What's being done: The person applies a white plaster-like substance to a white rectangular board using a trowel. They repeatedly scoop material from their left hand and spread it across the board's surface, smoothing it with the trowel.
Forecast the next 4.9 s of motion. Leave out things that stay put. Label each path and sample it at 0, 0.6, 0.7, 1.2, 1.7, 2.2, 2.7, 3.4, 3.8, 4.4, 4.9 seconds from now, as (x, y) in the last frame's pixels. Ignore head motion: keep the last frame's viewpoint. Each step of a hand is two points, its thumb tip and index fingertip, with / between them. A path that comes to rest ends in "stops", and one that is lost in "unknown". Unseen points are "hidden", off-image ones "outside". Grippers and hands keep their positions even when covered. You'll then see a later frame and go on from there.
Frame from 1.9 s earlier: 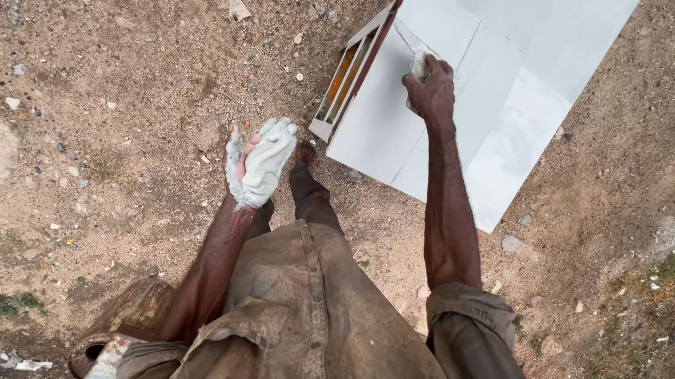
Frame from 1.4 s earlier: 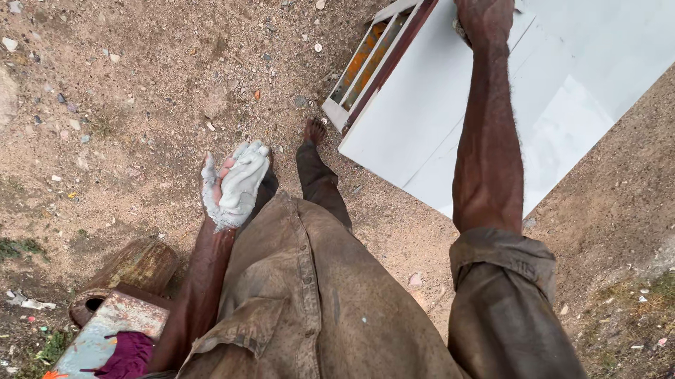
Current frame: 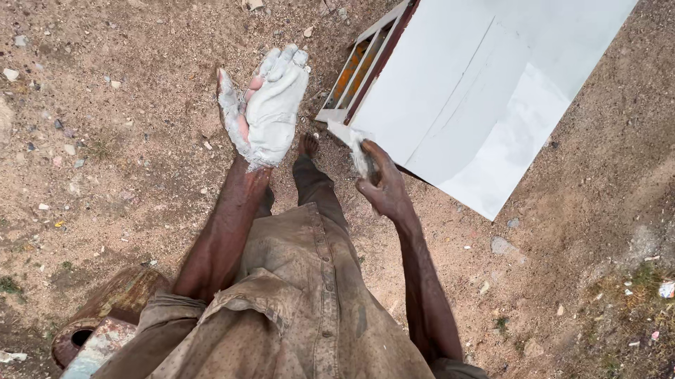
T-shaped plaster trowel: (356, 147) (474, 57) (479, 30) outside (366, 151) (299, 162) (351, 153) (309, 192) (392, 175) (426, 169) (485, 128)
left hand: (224, 78)/(279, 57) (245, 67)/(300, 49) (242, 73)/(294, 57) (239, 117)/(280, 105) (240, 103)/(277, 99) (242, 102)/(293, 91) (291, 75)/(341, 97) (284, 62)/(354, 66) (323, 38)/(356, 57) (428, 67)/(454, 79) (438, 52)/(434, 65)
right hand: (361, 183)/(367, 141) (477, 83)/(469, 78) (484, 56)/(477, 52) outside (383, 159)/(365, 147) (313, 191)/(322, 156) (356, 185)/(362, 144) (347, 206)/(310, 198) (394, 216)/(393, 170) (415, 198)/(434, 162) (475, 153)/(484, 128)

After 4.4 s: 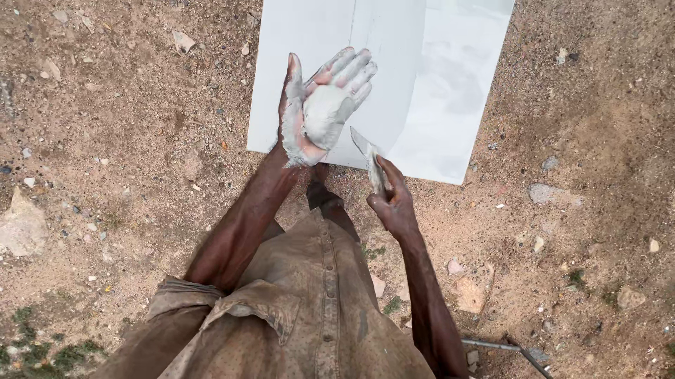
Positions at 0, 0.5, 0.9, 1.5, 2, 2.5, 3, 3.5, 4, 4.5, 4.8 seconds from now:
T-shaped plaster trowel: (372, 163) (436, 90) (451, 15) (433, 94) (367, 174) (322, 205) (379, 82) outside (364, 2) (361, 89) (359, 132)
left hand: (292, 65)/(349, 59) (313, 39)/(340, 47) (271, 150)/(300, 149) (278, 146)/(310, 146) (243, 180)/(279, 176) (297, 142)/(335, 138) (235, 138)/(275, 123) (210, 215)/(244, 199) (213, 209)/(248, 195) (209, 197)/(247, 183) (204, 194)/(240, 186)
right hand: (369, 199)/(380, 152) (430, 125)/(438, 90) (443, 35)/outside (418, 122)/(437, 89) (341, 188)/(373, 161) (320, 247)/(329, 202) (368, 118)/(387, 82) outside outside unknown

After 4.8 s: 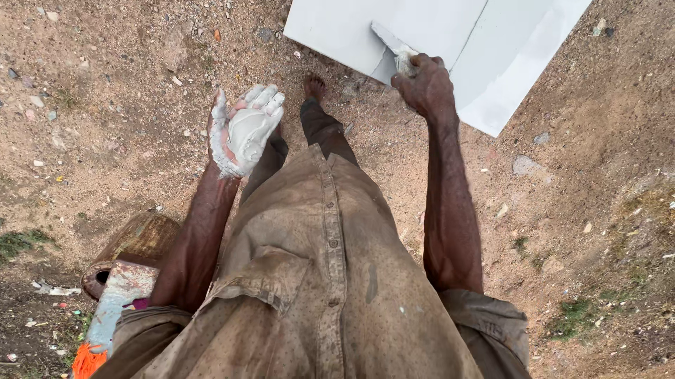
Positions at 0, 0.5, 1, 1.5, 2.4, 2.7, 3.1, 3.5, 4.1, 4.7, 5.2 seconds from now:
T-shaped plaster trowel: (404, 57) (426, 148) (365, 129) (461, 111) outside outside outside outside outside (537, 18) (504, 104)
left hand: (217, 87)/(260, 88) (321, 71)/(364, 73) (308, 30)/(372, 10) (384, 25)/(466, 38) (408, 11)/(415, 31) (360, 70)/(376, 82) (374, 69)/(391, 82) (369, 57)/(388, 70) (370, 56)/(391, 69) (373, 51)/(396, 65) (415, 29)/(438, 44)
right hand: (395, 80)/(413, 60) (444, 184)/(421, 149) (359, 173)/(378, 121) (472, 146)/(461, 113) (568, 27)/outside outside (544, 9)/outside outside (560, 8)/outside (506, 37)/(547, 7) (484, 120)/(511, 95)

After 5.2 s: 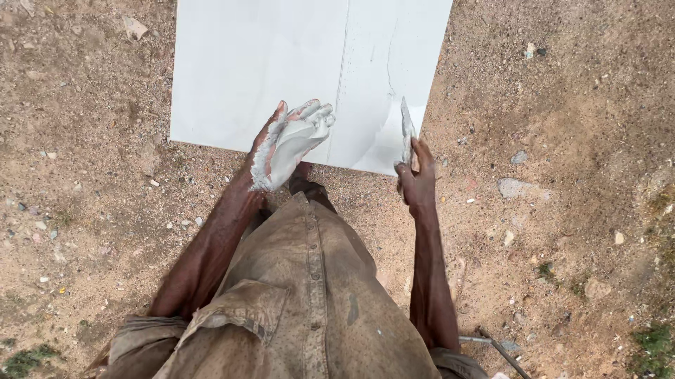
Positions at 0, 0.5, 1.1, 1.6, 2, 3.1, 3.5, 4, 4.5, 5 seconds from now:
T-shaped plaster trowel: (407, 142) (325, 219) (411, 102) (403, 164) (403, 85) (392, 118) (366, 185) (312, 195) (367, 167) (411, 143)
left hand: (269, 107)/(313, 110) (325, 132)/(351, 136) (245, 169)/(272, 167) (263, 175)/(291, 174) (246, 173)/(277, 168) (240, 176)/(272, 173) (256, 175)/(284, 173) (287, 131)/(334, 135) (218, 96)/(276, 85) (244, 119)/(288, 122)
right hand: (392, 161)/(412, 133) (361, 225)/(327, 207) (401, 128)/(419, 94) (395, 184)/(411, 154) (390, 109)/(407, 77) (374, 143)/(394, 113) (356, 214)/(375, 182) (309, 237)/(319, 192) (359, 197)/(370, 159) (418, 160)/(412, 136)

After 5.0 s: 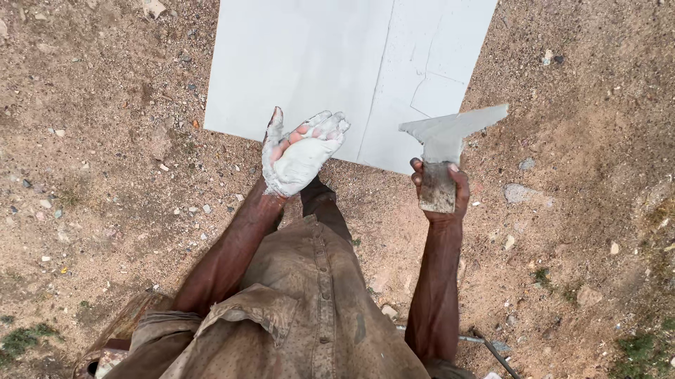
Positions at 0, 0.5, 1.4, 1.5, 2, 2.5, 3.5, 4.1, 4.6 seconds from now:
T-shaped plaster trowel: (442, 149) outside (411, 31) (413, 38) (374, 172) (412, 225) (467, 26) (451, 30) (425, 134)
left hand: (278, 115)/(319, 120) (231, 177)/(274, 168) (219, 178)/(258, 172) (220, 174)/(261, 167) (216, 163)/(266, 156) (319, 143)/(364, 152) (241, 151)/(285, 143) (234, 162)/(274, 160) (241, 141)/(280, 144)
right hand: (450, 167)/(443, 142) outside (390, 0)/outside (392, 11)/(409, 6) (365, 192)/(376, 172) (427, 259)/(404, 212) (448, 44)/(471, 12) (441, 18)/(457, 9) (419, 156)/(430, 133)

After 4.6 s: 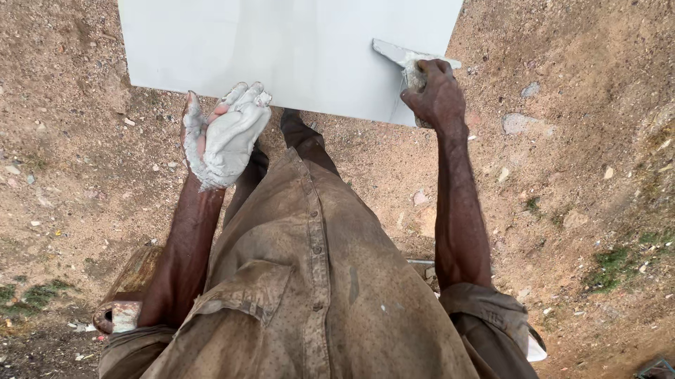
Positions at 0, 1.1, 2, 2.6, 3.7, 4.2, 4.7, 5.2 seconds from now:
T-shaped plaster trowel: (415, 67) (329, 155) (347, 173) (358, 184) (174, 284) (164, 293) (198, 276) (227, 247)
left hand: (188, 95)/(238, 94) (238, 77)/(305, 56) (147, 106)/(206, 87) (211, 116)/(286, 121) (77, 186)/(184, 165) outside/(53, 137) (63, 179)/(164, 197) (114, 162)/(197, 166)
right hand: (407, 95)/(421, 65) (326, 193)/(337, 142) unknown

